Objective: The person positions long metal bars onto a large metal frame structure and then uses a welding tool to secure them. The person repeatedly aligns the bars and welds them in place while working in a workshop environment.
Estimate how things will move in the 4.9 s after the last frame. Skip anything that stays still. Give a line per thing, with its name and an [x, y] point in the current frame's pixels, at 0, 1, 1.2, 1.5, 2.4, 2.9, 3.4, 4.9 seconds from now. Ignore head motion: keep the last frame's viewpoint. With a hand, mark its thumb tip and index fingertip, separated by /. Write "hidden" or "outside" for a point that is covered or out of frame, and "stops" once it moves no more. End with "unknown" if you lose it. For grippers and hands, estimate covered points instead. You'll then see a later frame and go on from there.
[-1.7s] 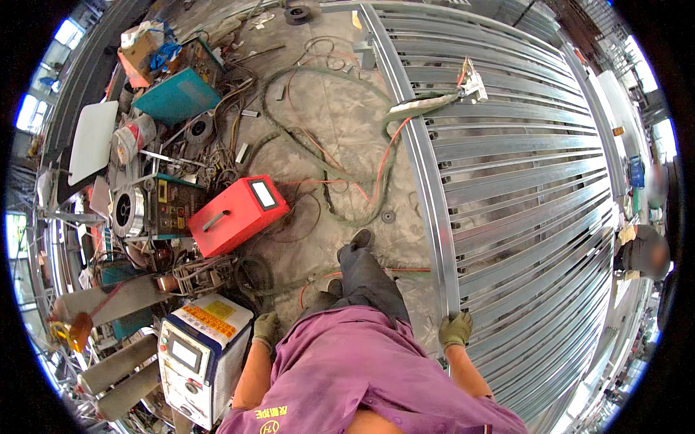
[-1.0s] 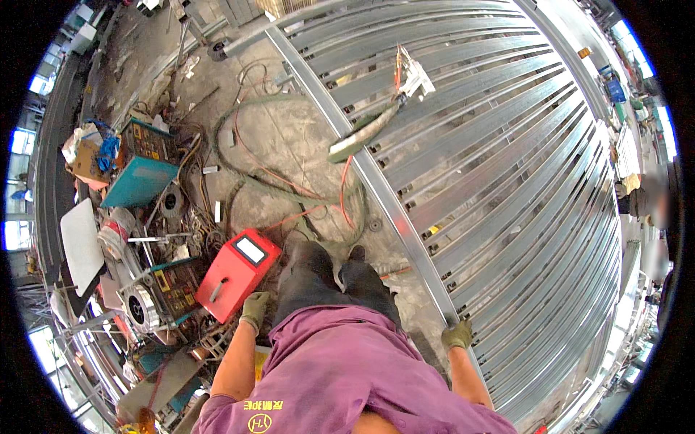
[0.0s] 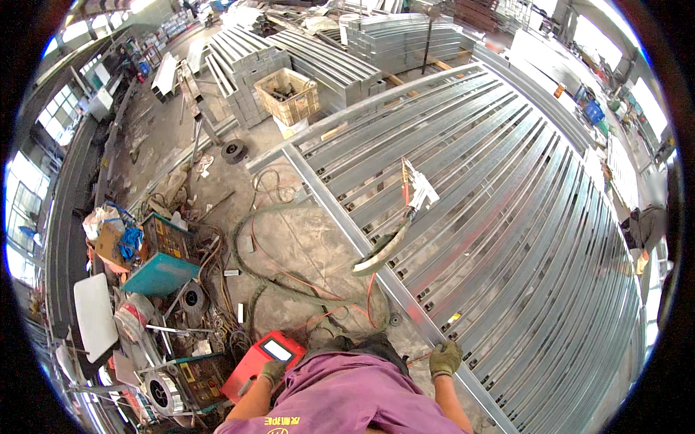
silver handheld welding gun with hose: [419, 190] [411, 189] [410, 187] [411, 188] [411, 189] [403, 191] [447, 227] [506, 285]
left hand: [283, 366]/[282, 367] [378, 241]/[363, 229] [375, 237]/[361, 224] [376, 239]/[361, 225] [377, 241]/[361, 232] [364, 231]/[356, 226] [396, 293]/[389, 287] [458, 344]/[455, 339]
right hand: [435, 346]/[440, 343] [473, 379]/[466, 384] [477, 373]/[468, 377] [477, 375]/[468, 380] [475, 380]/[466, 387] [474, 372]/[466, 378] [465, 374]/[458, 377] [480, 407]/[477, 404]

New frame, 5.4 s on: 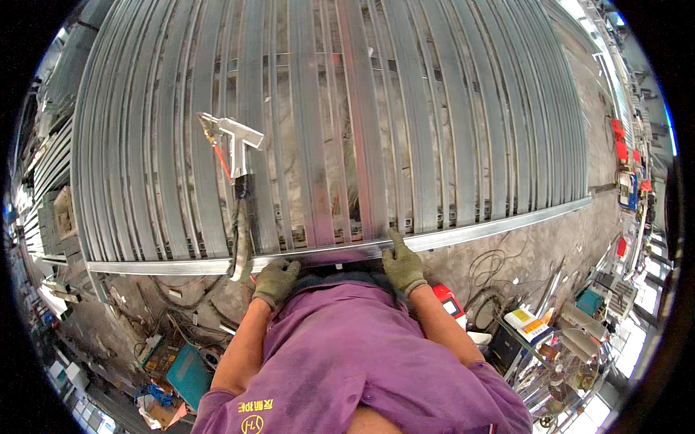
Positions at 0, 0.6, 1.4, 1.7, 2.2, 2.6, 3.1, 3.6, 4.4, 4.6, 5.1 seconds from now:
left hand: [299, 264]/[290, 269] [299, 269]/[297, 269] [306, 264]/[317, 264] [302, 271]/[314, 271] [300, 270]/[311, 268] [302, 262]/[313, 260] [319, 250]/[330, 246] [346, 230]/[361, 234] [338, 221]/[350, 224] [342, 226]/[354, 229] [346, 230]/[355, 236]
right hand: [388, 250]/[392, 230] [379, 250]/[381, 238] [386, 257]/[377, 259] [389, 268]/[383, 269] [388, 267]/[385, 266] [392, 257]/[387, 258] [387, 251]/[381, 251] [438, 261]/[431, 259] [447, 245]/[445, 243] [449, 226]/[449, 223] [449, 210]/[448, 215]

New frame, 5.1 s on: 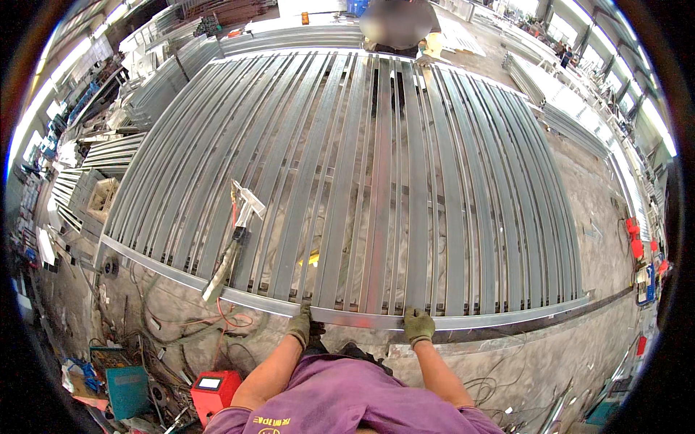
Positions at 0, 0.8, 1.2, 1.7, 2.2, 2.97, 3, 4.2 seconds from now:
left hand: [309, 301]/[319, 313] [304, 304]/[312, 316] [305, 302]/[314, 321] [359, 333]/[355, 309] [375, 311]/[372, 289] [383, 288]/[383, 255] stops
right hand: [411, 308]/[413, 316] [407, 313]/[411, 317] [389, 331]/[397, 304] [394, 324]/[395, 307] [390, 331]/[395, 309] stops

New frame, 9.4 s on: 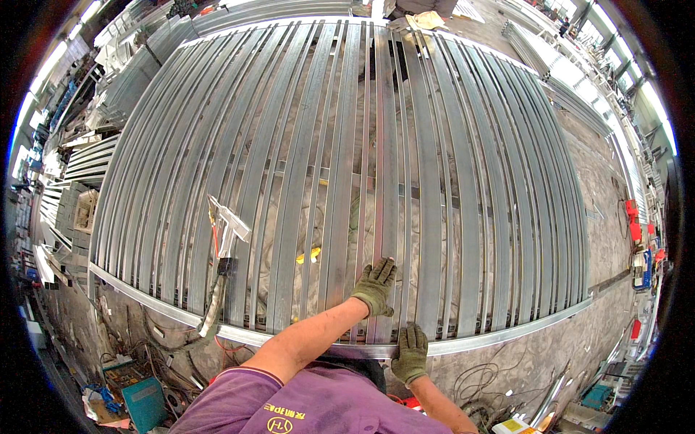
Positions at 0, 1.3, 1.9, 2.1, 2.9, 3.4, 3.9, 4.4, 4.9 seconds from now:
silver handheld welding gun with hose: [231, 229] [231, 229] [231, 229] [231, 229] [231, 226] [230, 229] [344, 254] [421, 219] [462, 225]
right hand: [397, 352]/[403, 330] [409, 350]/[415, 327] [483, 293]/[492, 284] [480, 292]/[489, 284] [488, 290]/[495, 284] [464, 298]/[469, 288] [336, 307]/[333, 292] [423, 246]/[411, 241] [451, 259]/[445, 251]

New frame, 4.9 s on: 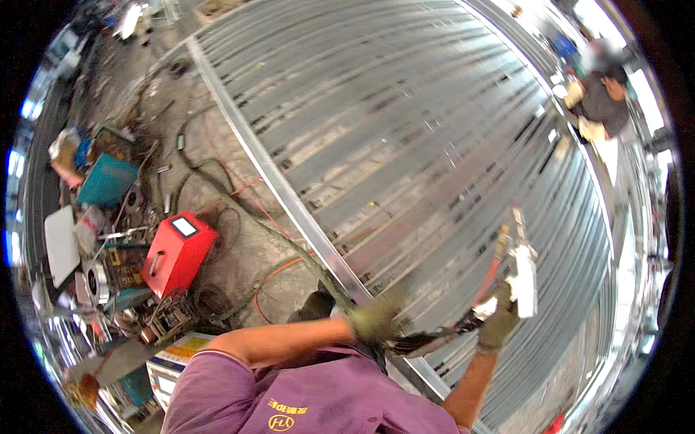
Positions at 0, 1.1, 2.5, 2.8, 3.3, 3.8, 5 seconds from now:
silver handheld welding gun with hose: [521, 277] [415, 278] [443, 286] [471, 348] [451, 418] outside [404, 402]
left hand: [405, 320]/[406, 297] [305, 177]/[274, 163] [302, 176]/[271, 167] [300, 174]/[270, 165] [301, 174]/[276, 157] [439, 285]/[447, 260] [438, 296]/[445, 272]
right hand: [500, 290]/[497, 282] [400, 299]/[405, 294] [418, 304]/[422, 298] [434, 347]/[449, 338] [422, 402]/[433, 402] outside [373, 394]/[378, 395]

